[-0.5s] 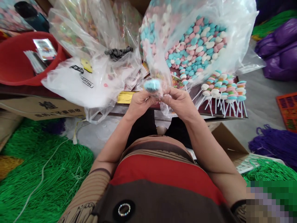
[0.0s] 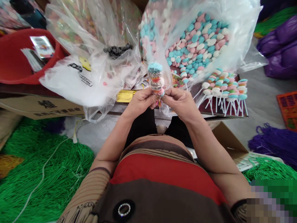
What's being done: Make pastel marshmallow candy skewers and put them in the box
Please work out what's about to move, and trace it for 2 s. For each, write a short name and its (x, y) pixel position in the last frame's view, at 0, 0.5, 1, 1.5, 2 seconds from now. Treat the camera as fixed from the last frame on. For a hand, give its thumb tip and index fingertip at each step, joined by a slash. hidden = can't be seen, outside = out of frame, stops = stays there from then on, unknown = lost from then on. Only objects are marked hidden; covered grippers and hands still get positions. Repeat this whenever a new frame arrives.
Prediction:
wrapped pastel marshmallow skewer: (156, 81) (156, 92) (176, 101) (230, 136) hidden
left hand: (162, 96)/(163, 97) (140, 83)/(159, 105) (167, 109)/(170, 102) (172, 105)/(179, 100) (154, 91)/(158, 90)
right hand: (159, 96)/(159, 100) (171, 84)/(167, 85) (180, 97)/(180, 101) (235, 138)/(237, 138) (200, 96)/(195, 97)

